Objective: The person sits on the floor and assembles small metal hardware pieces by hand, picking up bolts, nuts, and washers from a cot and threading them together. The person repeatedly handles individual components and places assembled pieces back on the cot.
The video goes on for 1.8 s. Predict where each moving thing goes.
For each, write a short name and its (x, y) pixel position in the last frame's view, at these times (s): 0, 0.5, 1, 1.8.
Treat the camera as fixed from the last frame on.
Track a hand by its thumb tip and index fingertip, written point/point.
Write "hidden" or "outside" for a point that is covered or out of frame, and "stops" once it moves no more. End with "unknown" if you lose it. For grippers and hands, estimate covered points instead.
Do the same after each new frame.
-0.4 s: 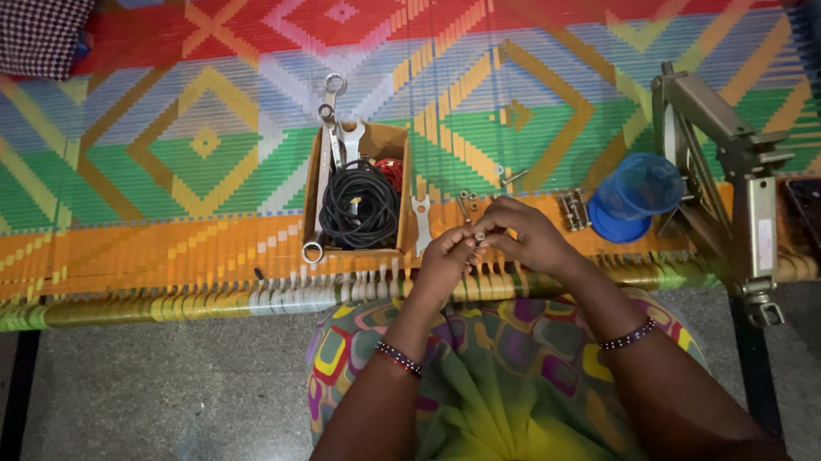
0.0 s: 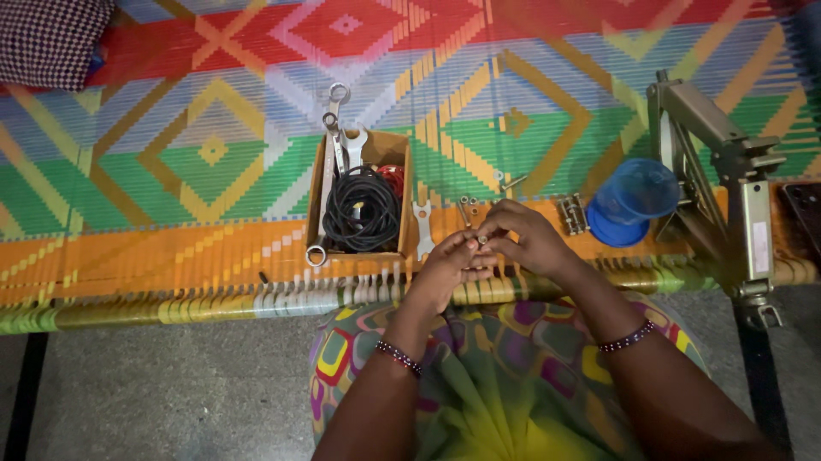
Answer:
small metal nut: (482, 239) (481, 236) (467, 227) (466, 229)
left hand: (473, 238)/(486, 238) (473, 238)/(481, 235) (461, 233)/(464, 229) (465, 234)/(463, 228)
right hand: (487, 246)/(482, 233) (489, 243)/(480, 227) (493, 246)/(488, 231) (505, 217)/(495, 211)

